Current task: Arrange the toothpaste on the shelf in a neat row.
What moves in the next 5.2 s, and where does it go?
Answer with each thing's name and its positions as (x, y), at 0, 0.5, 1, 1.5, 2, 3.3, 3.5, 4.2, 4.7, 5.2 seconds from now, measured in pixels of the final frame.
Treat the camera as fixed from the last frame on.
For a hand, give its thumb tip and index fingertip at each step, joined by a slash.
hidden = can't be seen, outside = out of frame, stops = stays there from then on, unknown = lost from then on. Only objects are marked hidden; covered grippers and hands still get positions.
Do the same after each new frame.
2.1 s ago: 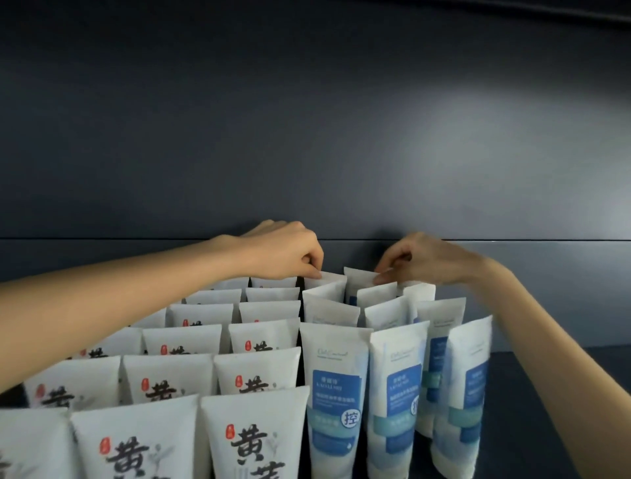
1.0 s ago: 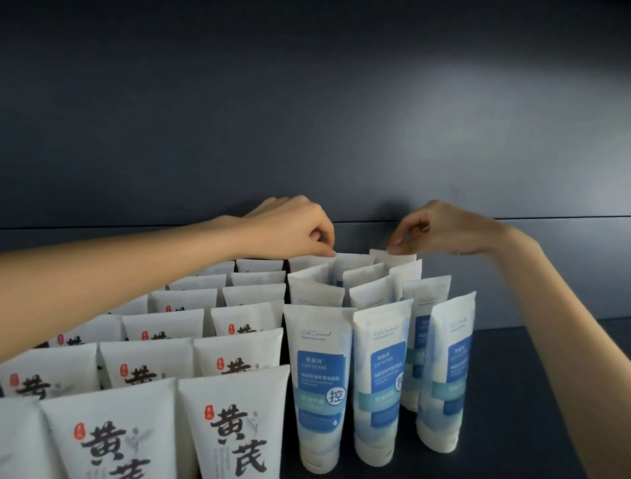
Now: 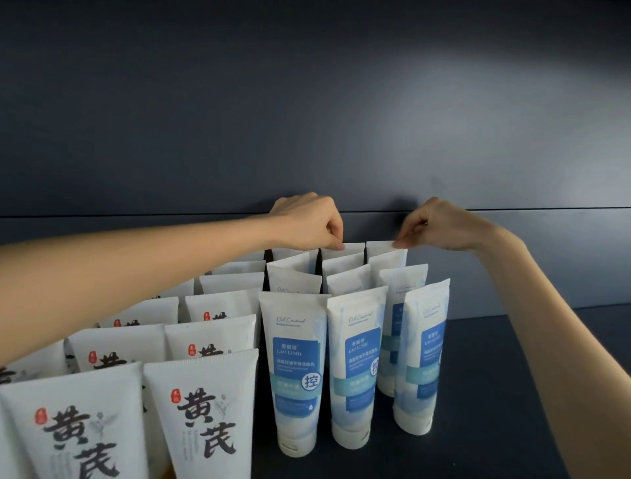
left hand: (345, 240)/(337, 246) (341, 244)/(334, 247) (322, 229)/(299, 236) (300, 261)/(281, 261) (299, 258)/(291, 260) (308, 250)/(295, 255) (299, 238)/(296, 240) (297, 244)/(282, 245) (347, 258)/(336, 261) (350, 256)/(340, 259)
right hand: (392, 247)/(395, 246) (393, 251)/(391, 250) (384, 240)/(383, 237) (341, 259)/(345, 259) (341, 257)/(347, 259) (351, 253)/(353, 257) (390, 241)/(383, 243) (408, 255)/(408, 254) (396, 261)/(401, 261) (399, 261)/(405, 262)

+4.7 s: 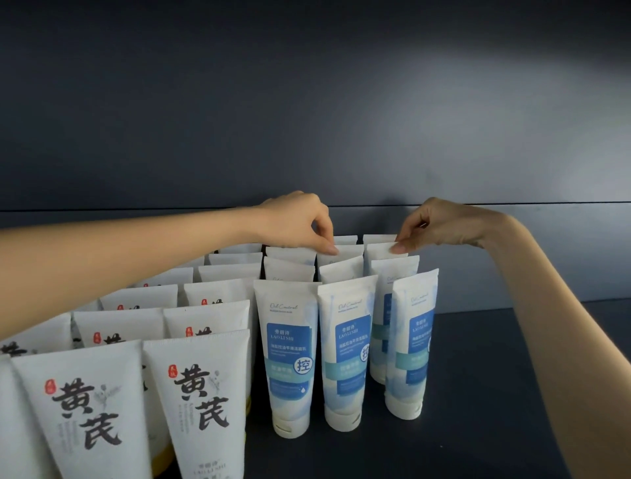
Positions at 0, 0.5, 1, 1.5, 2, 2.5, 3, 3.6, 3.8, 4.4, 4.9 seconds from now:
left hand: (341, 251)/(331, 253) (344, 249)/(335, 252) (343, 252)/(332, 254) (298, 269)/(291, 271) (288, 265)/(277, 266) (292, 267)/(279, 270) (314, 257)/(303, 260) (348, 253)/(338, 254) (350, 259)/(342, 259) (347, 262)/(339, 264) (342, 237)/(331, 239)
right hand: (390, 254)/(394, 253) (392, 254)/(398, 255) (389, 248)/(388, 247) (336, 265)/(338, 265) (336, 265)/(365, 264) (336, 266)/(360, 264) (348, 249)/(349, 249) (398, 266)/(404, 267) (404, 264)/(410, 263) (400, 265)/(404, 264) (373, 229)/(358, 229)

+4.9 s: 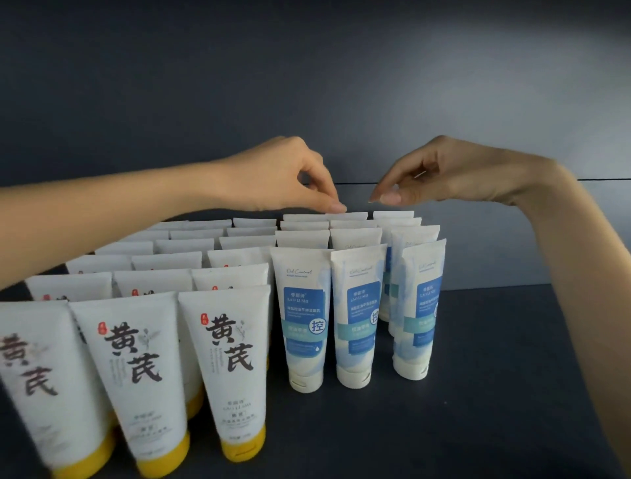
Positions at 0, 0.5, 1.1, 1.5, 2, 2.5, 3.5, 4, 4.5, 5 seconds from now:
white and blue tube: (357, 316) (355, 318) (356, 312) (362, 305) stops
left hand: (353, 207)/(343, 210) (297, 260)/(287, 258) (296, 253)/(284, 253) (300, 250)/(291, 251) (315, 250)/(301, 252) (317, 254)/(302, 254) (354, 246)/(339, 249) (358, 245)/(342, 250) (364, 244)/(354, 247) (362, 245)/(352, 249)
right hand: (383, 197)/(369, 200) (349, 257)/(352, 257) (375, 252)/(387, 256) (379, 248)/(378, 250) (359, 244)/(373, 248) (365, 246)/(381, 249) (435, 254)/(434, 258) (437, 249)/(451, 247) (436, 246)/(455, 245) (439, 246)/(444, 247)

